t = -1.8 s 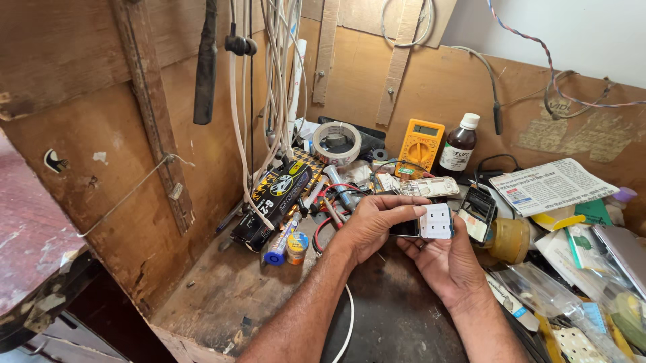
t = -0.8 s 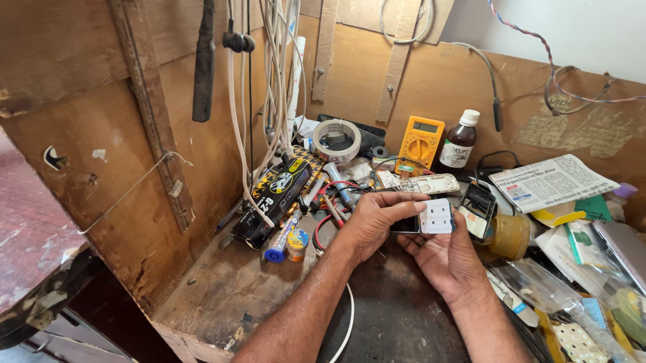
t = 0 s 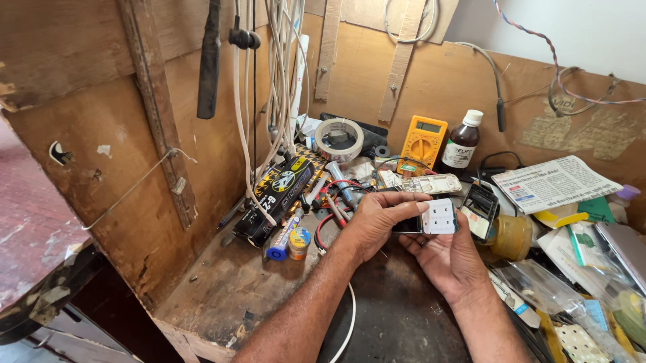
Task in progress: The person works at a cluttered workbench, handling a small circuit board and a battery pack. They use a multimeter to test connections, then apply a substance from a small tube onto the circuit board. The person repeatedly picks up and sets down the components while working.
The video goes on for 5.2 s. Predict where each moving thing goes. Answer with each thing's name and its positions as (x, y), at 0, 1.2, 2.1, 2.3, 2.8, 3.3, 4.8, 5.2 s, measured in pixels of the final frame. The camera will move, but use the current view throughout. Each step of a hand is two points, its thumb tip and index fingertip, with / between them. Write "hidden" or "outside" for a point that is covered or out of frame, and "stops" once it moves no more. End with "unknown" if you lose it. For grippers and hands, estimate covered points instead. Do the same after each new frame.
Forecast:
small phone circuit board: (423, 218) (445, 213) (445, 210) (444, 207) (416, 175) (403, 185) (409, 206) (418, 227)
flat black battery pack: hidden hidden hidden hidden (421, 230) hidden (504, 276) (504, 276)
small silver metal shield cover: hidden hidden hidden hidden hidden (404, 190) (414, 217) (420, 235)
left hand: (420, 207)/(427, 200) (387, 179)/(399, 183) (428, 230)/(426, 184) (429, 228)/(425, 184) (409, 196)/(400, 167) (389, 188)/(408, 187) (398, 189)/(412, 187) (408, 206)/(423, 202)
right hand: (459, 209)/(425, 204) (488, 204)/(440, 193) (475, 208)/(434, 203) (473, 208)/(438, 199) (417, 220)/(412, 214) (474, 272)/(477, 245) (425, 240)/(432, 229) (437, 225)/(433, 221)

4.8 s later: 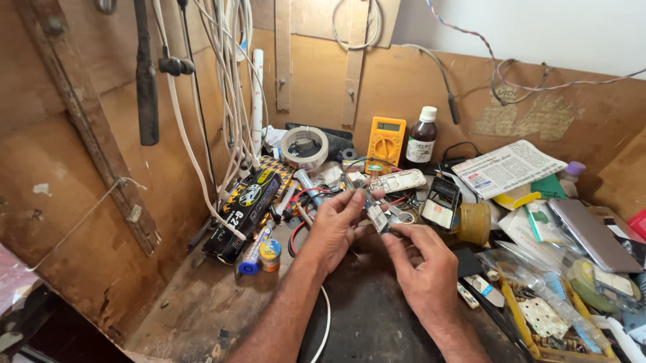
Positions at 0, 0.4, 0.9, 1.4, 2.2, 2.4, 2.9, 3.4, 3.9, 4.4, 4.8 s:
small phone circuit board: (371, 207) (383, 226) (384, 223) (383, 227) (386, 234) (388, 237) (390, 238) (387, 242) (382, 237) (380, 231) (379, 232)
small silver metal shield cover: (378, 217) (386, 233) (386, 233) (385, 234) (388, 239) (390, 242) (392, 242) (388, 245) (389, 244) (422, 247) (424, 252)
left hand: (359, 192)/(374, 188) (371, 206)/(386, 200) (371, 204)/(387, 198) (370, 203)/(386, 198) (374, 208)/(387, 206) (376, 209)/(387, 208) (377, 211)/(388, 211) (380, 213)/(390, 215) (376, 209)/(388, 212) (366, 202)/(383, 203) (361, 202)/(377, 196)
right hand: (389, 238)/(395, 226) (399, 222)/(396, 218) (391, 219)/(390, 214) (391, 216)/(389, 212) (394, 216)/(394, 220) (394, 216)/(394, 221) (393, 218)/(389, 222) (384, 235)/(387, 230) (382, 254)/(389, 235) (424, 250)/(430, 244) (445, 263)/(436, 253)

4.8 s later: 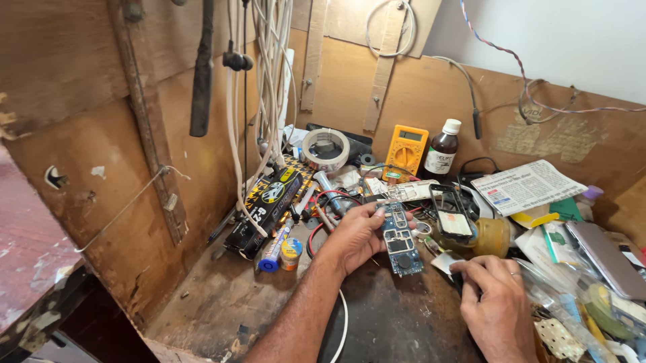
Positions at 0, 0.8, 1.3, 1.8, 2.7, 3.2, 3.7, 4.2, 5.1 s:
small phone circuit board: (399, 239) (400, 240) (420, 235) (394, 275) stops
syringe-like flux tube with purple label: (276, 244) (276, 244) (276, 244) (276, 244) (276, 244) (276, 244) (276, 244) (321, 245) (394, 246)
blue tube cap: (268, 265) (268, 265) (268, 265) (268, 265) (268, 265) (268, 265) (268, 265) (321, 264) (411, 263)
left hand: (384, 208)/(399, 203) (388, 215)/(394, 198) (402, 223)/(405, 199) (388, 278)/(365, 253) (341, 257)/(325, 241) (280, 254)/(272, 232) (227, 268)/(215, 234) (285, 256)/(286, 242) (392, 245)/(393, 239)
right hand: (465, 276)/(457, 266) (399, 283)/(433, 243) (427, 263)/(452, 230) (444, 253)/(469, 235) (430, 261)/(438, 252) (431, 261)/(437, 252) (431, 260)/(437, 253) (434, 262)/(439, 255) (410, 276)/(423, 255)

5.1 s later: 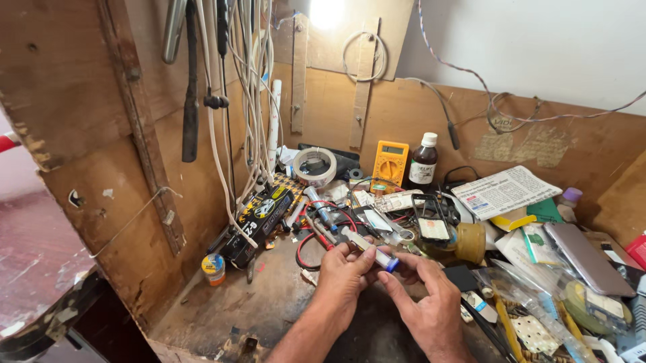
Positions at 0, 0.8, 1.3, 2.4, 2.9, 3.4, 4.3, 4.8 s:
syringe-like flux tube with purple label: (367, 248) (363, 254) (362, 245) (387, 262) (375, 270) (373, 268) (401, 258) (426, 257)
left hand: (372, 248)/(374, 243) (370, 251)/(370, 243) (374, 246)/(366, 242) (393, 261)/(391, 259) (372, 243)/(384, 239) (368, 242)/(375, 239) (386, 232)/(406, 241) (399, 226)/(411, 242)
right hand: (387, 275)/(399, 256) (387, 276)/(396, 267) (388, 274)/(400, 276) (391, 276)/(397, 257) (392, 276)/(391, 266) (393, 274)/(395, 259) (398, 275)/(386, 279) (402, 270)/(393, 277)

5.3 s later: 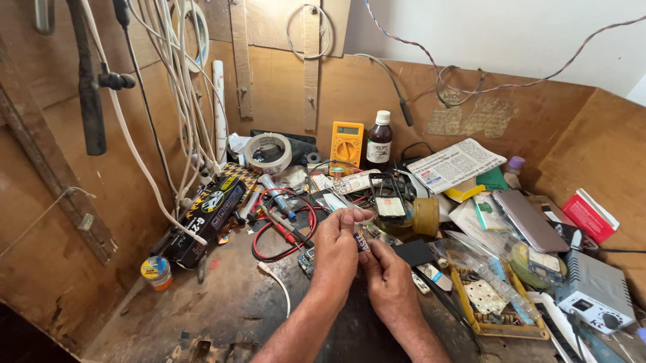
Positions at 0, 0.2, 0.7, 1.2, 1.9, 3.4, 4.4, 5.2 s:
syringe-like flux tube with purple label: (360, 241) (362, 242) (359, 247) (360, 242) (357, 245) (353, 253) (355, 236) (371, 249)
left hand: (348, 210)/(366, 218) (353, 209)/(373, 216) (344, 208)/(374, 218) (350, 207)/(369, 218) (353, 220)/(357, 208) (239, 253)/(245, 247) (318, 256)/(316, 246) (318, 262)/(312, 240)
right hand: (360, 250)/(360, 246) (362, 252)/(358, 252) (364, 253)/(350, 270) (361, 253)/(353, 263) (354, 253)/(349, 247) (344, 264)/(337, 249) (355, 251)/(361, 233) (362, 248)/(366, 242)

